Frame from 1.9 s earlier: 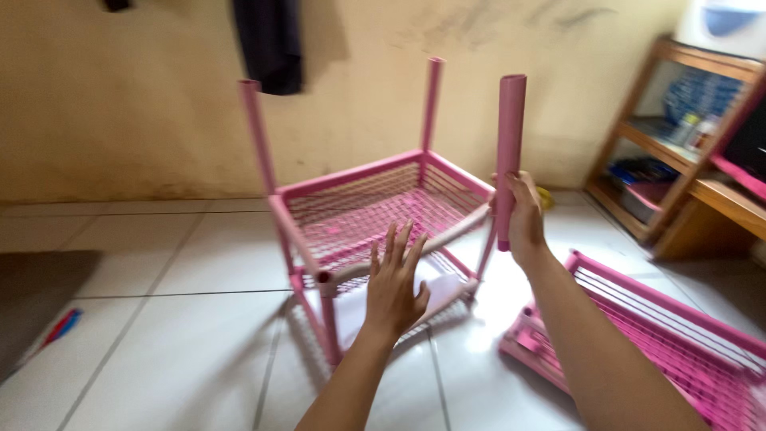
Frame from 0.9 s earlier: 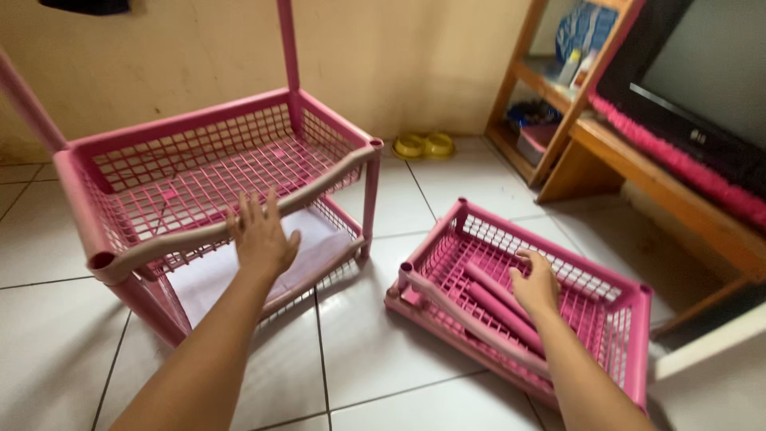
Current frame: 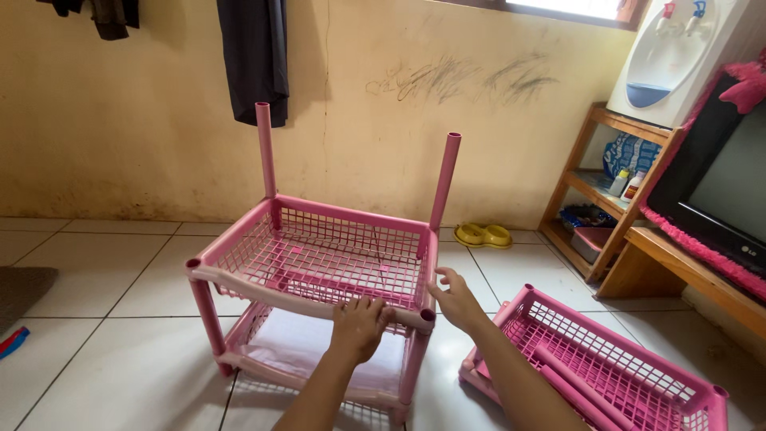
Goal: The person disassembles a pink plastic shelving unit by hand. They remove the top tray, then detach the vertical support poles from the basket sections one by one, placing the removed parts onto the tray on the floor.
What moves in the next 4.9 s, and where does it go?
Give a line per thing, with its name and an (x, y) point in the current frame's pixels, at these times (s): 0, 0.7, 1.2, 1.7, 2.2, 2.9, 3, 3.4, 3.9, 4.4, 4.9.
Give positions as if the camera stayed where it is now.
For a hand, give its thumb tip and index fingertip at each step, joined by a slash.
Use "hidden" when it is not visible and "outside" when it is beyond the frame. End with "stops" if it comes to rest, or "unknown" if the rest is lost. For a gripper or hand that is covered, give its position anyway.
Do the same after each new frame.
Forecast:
pink two-tier basket rack: (329, 293) (335, 351) (313, 337) (324, 338) (320, 338) (320, 343) stops
pink plastic pole: (445, 182) (483, 221) (486, 214) (480, 218) (478, 219) (472, 215) (472, 216) (474, 216) (470, 219) (472, 220) (512, 202)
left hand: (392, 312)/(383, 310) (408, 286)/(409, 250) (422, 273)/(407, 268) (421, 274)/(406, 271) (419, 275)/(402, 274) (416, 273)/(401, 272) stops
right hand: (431, 283)/(439, 271) (454, 255)/(474, 246) (455, 222)/(459, 243) (450, 243)/(466, 249) (455, 215)/(457, 231) (439, 227)/(462, 230) (438, 225)/(462, 232) (450, 221)/(462, 241) (441, 228)/(460, 238) (449, 245)/(466, 249) (495, 208)/(491, 215)

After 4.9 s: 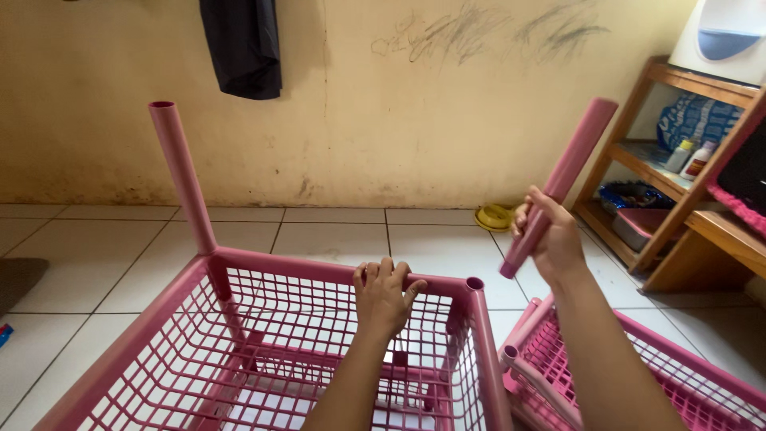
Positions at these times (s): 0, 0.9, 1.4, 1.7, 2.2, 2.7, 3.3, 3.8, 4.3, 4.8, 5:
pink two-tier basket rack: (311, 365) (325, 388) (386, 365) (396, 353) (384, 343) (370, 334) (369, 356) (359, 420) (359, 420) (337, 379) (327, 343)
pink plastic pole: (184, 178) (184, 178) (184, 178) (219, 203) (226, 205) (213, 200) (250, 199) (431, 214) (624, 346) (608, 424) hidden
left hand: (427, 281)/(407, 276) (265, 264)/(257, 263) (243, 303)/(233, 303) (255, 298)/(251, 268) (262, 298)/(251, 270) (251, 305)/(246, 262) (255, 300)/(245, 261) (306, 323)/(303, 291) outside (425, 418)/(442, 360) (380, 357)/(368, 343)
right hand: (536, 196)/(530, 204) (489, 239)/(498, 218) (258, 266)/(274, 228) (225, 234)/(263, 215) (240, 209)/(246, 227) (232, 236)/(250, 230) (254, 211)/(275, 224) (443, 220)/(440, 218) (627, 364)/(630, 344) (592, 330)/(591, 314) (497, 322)/(508, 297)

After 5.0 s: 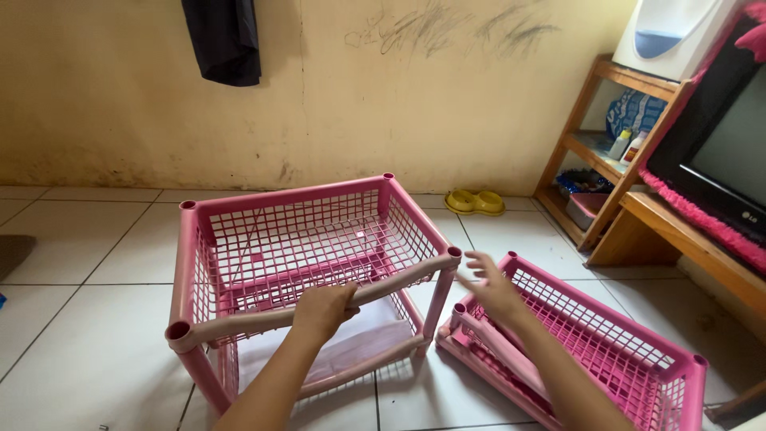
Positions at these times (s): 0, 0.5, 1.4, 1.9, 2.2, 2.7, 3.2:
pink two-tier basket rack: (314, 293) (311, 288) (323, 295) (328, 302) (331, 308) (331, 310) (348, 284)
left hand: (359, 310)/(349, 298) (318, 303)/(293, 270) (192, 304)/(197, 299) (203, 290)/(206, 285) (200, 300)/(204, 298) (189, 286)/(200, 285) (367, 286)/(343, 259)
right hand: (458, 278)/(469, 259) (444, 273)/(445, 280) (472, 274)/(473, 272) (483, 275)/(481, 281) (482, 291)/(480, 299) (475, 304)/(475, 302) (442, 304)/(445, 305)

